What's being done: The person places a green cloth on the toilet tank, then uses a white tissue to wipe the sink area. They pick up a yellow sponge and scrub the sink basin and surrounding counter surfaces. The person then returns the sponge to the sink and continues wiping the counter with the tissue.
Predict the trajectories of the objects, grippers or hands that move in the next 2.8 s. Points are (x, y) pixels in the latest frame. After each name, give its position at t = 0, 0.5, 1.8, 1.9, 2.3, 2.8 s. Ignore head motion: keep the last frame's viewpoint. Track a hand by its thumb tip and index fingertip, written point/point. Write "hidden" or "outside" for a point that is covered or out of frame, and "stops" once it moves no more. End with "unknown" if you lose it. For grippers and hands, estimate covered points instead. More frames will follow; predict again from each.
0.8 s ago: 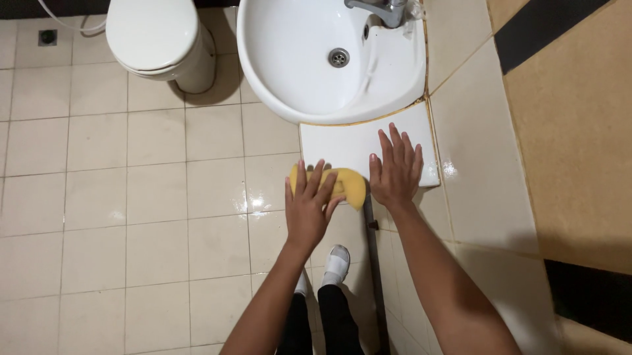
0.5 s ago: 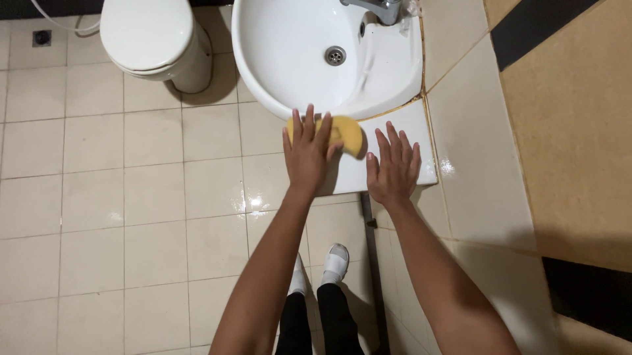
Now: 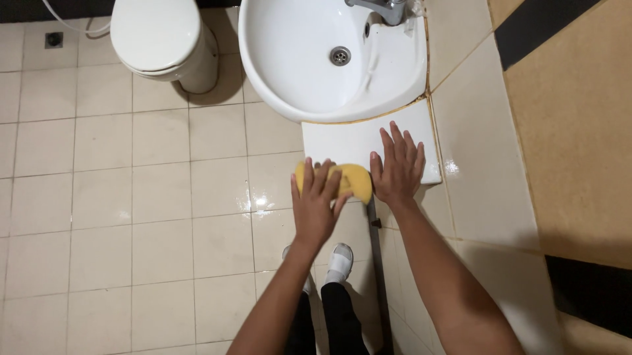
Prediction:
yellow sponge: (334, 181) (335, 127) (354, 183) (355, 181) (353, 148) (363, 166)
left hand: (350, 194)/(337, 172) (351, 136)/(340, 110) (344, 202)/(351, 167) (344, 195)/(351, 165) (344, 163)/(349, 130) (353, 183)/(360, 153)
right hand: (374, 154)/(383, 130) (376, 157)/(384, 131) (373, 201)/(379, 168) (374, 201)/(380, 167) (377, 169)/(378, 137) (385, 187)/(388, 159)

